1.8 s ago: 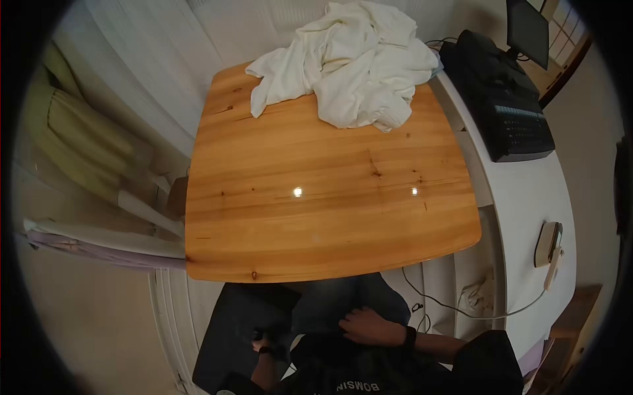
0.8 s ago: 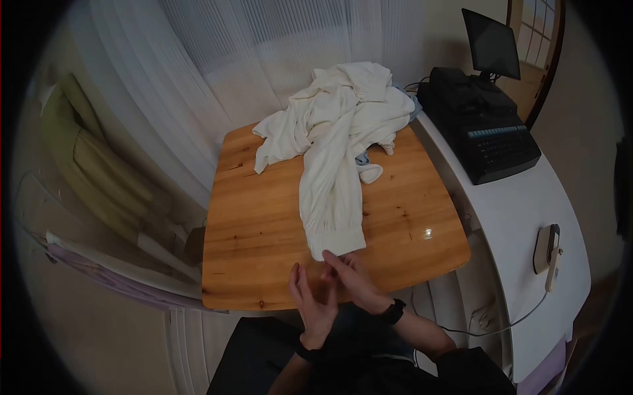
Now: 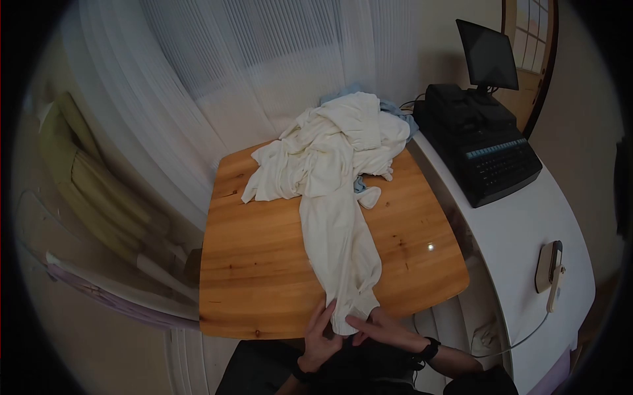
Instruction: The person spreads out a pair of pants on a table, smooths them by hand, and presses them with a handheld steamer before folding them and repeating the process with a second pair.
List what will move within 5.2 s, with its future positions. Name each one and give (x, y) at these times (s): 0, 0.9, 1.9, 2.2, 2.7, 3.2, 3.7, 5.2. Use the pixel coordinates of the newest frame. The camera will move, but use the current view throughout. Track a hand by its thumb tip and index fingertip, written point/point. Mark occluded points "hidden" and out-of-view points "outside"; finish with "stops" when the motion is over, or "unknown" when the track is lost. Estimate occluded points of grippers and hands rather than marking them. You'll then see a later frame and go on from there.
white wide-leg pants: (281, 170) (281, 170) (288, 270) (283, 249) (275, 260) (283, 282) (257, 309) (381, 347)
white cuffed pants: (334, 207) (357, 167) (350, 168) (339, 141) (346, 156) stops
left hand: (344, 323)/(330, 298) (331, 316)/(328, 314) (288, 332)/(274, 317) (272, 306)/(259, 290) (272, 324)/(270, 303) (249, 348)/(243, 329) (196, 368)/(193, 369) (315, 340)/(316, 319)
right hand: (349, 322)/(347, 327) (355, 134)/(369, 138) (348, 210)/(356, 184) (342, 166)/(346, 150) (334, 251)/(324, 230) (334, 347)/(319, 326) outside/(252, 378) unknown

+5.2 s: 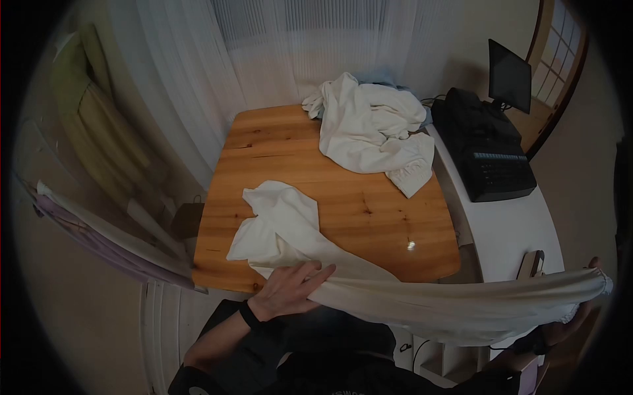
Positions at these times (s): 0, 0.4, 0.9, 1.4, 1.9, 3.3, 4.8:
white wide-leg pants: (396, 298) (390, 301) (333, 235) (338, 227) (340, 217) (329, 222) (312, 222)
white cuffed pants: (370, 130) (370, 130) (370, 130) (370, 130) (365, 115) (370, 119) (370, 119)
left hand: (320, 295)/(327, 272) (246, 278)/(254, 263) (212, 177)/(207, 165) (270, 246)/(264, 221) (362, 165)/(361, 156) (257, 309)/(253, 300) (173, 223)/(170, 210)
right hand: (588, 321)/(597, 273) (582, 312)/(585, 275) (434, 191)/(444, 190) (407, 183)/(416, 169) (376, 140)/(386, 144) (389, 252)/(391, 226) (409, 204)/(417, 186)

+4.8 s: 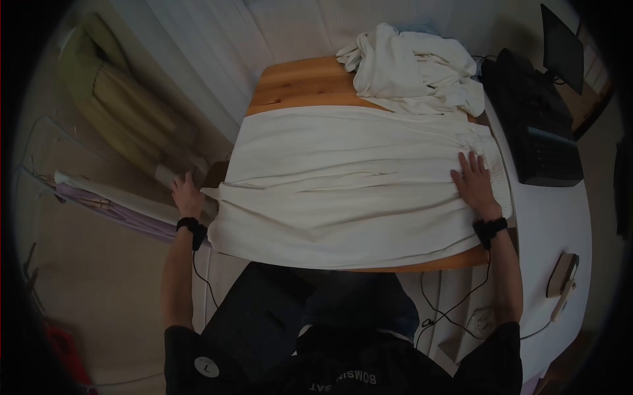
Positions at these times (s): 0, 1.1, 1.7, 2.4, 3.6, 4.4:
white wide-leg pants: (346, 186) (362, 183) (365, 194) (373, 179) (365, 190) (365, 190)
cream handheld steamer: (565, 279) (565, 279) (565, 279) (565, 279) (565, 279) (406, 228)
left hand: (196, 188)/(191, 175) (264, 164)/(253, 150) (285, 153)/(276, 136) (325, 192)/(326, 165) (329, 248)/(323, 217) (251, 216)/(243, 200)
right hand: (454, 174)/(464, 154) (453, 180)/(466, 157) (452, 161)/(465, 145) (482, 185)/(494, 168) (571, 289)/(583, 290) (397, 283)/(403, 263)

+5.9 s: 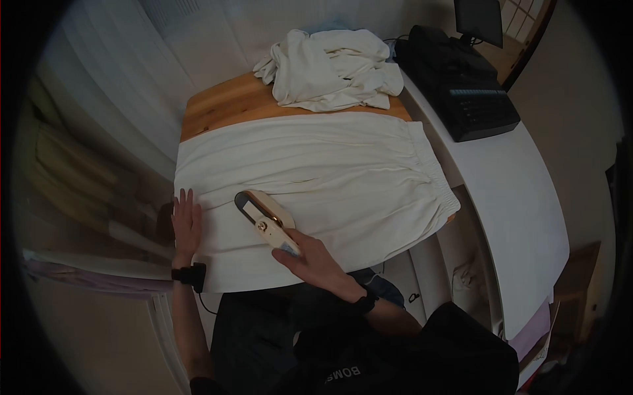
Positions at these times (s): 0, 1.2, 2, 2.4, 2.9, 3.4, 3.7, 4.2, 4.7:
white wide-leg pants: (312, 193) (312, 193) (292, 193) (293, 193) (284, 193) (288, 195) (288, 195) (295, 197) (309, 197)
cream handheld steamer: (265, 221) (321, 141) (286, 157) (282, 150) (323, 122) (182, 200) (299, 139) (201, 278) (387, 201)
right hand: (275, 252)/(280, 234) (329, 149)/(333, 158) (306, 176)/(304, 181) (294, 168)/(297, 174) (318, 134)/(322, 139) (184, 213)/(193, 217) (301, 151)/(306, 158) (214, 305)/(218, 290) (401, 238)/(396, 225)

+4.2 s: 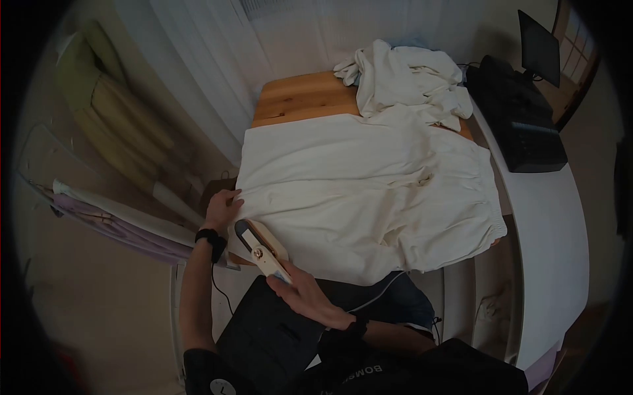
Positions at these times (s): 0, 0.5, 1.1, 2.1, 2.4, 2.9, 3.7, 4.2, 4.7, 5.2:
white wide-leg pants: (361, 196) (373, 199) (374, 198) (363, 197) (362, 202) (377, 220) (367, 186) (357, 188) (367, 221) (377, 220)
cream handheld steamer: (261, 250) (452, 210) (559, 262) stops
left hand: (240, 203)/(240, 190) (236, 198)/(234, 193) (197, 201)/(194, 203) (223, 249)/(233, 242) (182, 257)/(185, 245) (157, 257)/(161, 249) (234, 188)/(233, 195) (210, 191)/(217, 190) (217, 233)/(212, 225) (279, 188)/(275, 180)
right hand: (270, 279)/(274, 266) (463, 244)/(457, 234) (563, 276)/(557, 276) (497, 231)/(503, 236) (540, 212)/(534, 215) (542, 235)/(538, 239) (498, 200)/(509, 190) (490, 208)/(499, 205) (509, 230)/(517, 223) (513, 228)/(519, 224)

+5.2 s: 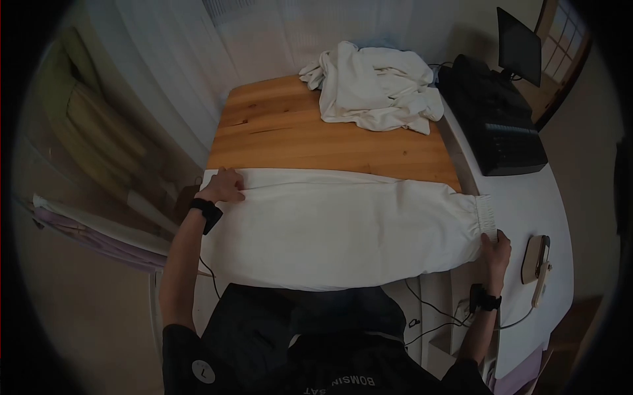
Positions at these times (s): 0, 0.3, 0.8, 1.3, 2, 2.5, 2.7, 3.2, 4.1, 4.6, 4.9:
white wide-leg pants: (341, 227) (347, 222) (343, 222) (331, 216) (352, 221) (336, 199) (334, 200) (334, 201) (331, 206) (336, 211) (343, 213)
left hand: (240, 198)/(236, 190) (231, 165)/(225, 159) (223, 177)/(221, 167) (195, 153)/(195, 148) (260, 166)/(256, 161) (231, 153)/(231, 148) (245, 159)/(244, 147) (357, 269)/(361, 234) unknown
right hand: (485, 235)/(492, 231) (490, 236)/(493, 231) (487, 235)/(494, 234) (494, 236)/(508, 235) (484, 205)/(497, 202) (451, 174)/(471, 161) (450, 171)/(471, 158) (476, 169)/(482, 162) (473, 198)/(481, 187) (464, 208)/(471, 205) (488, 196)/(491, 197)

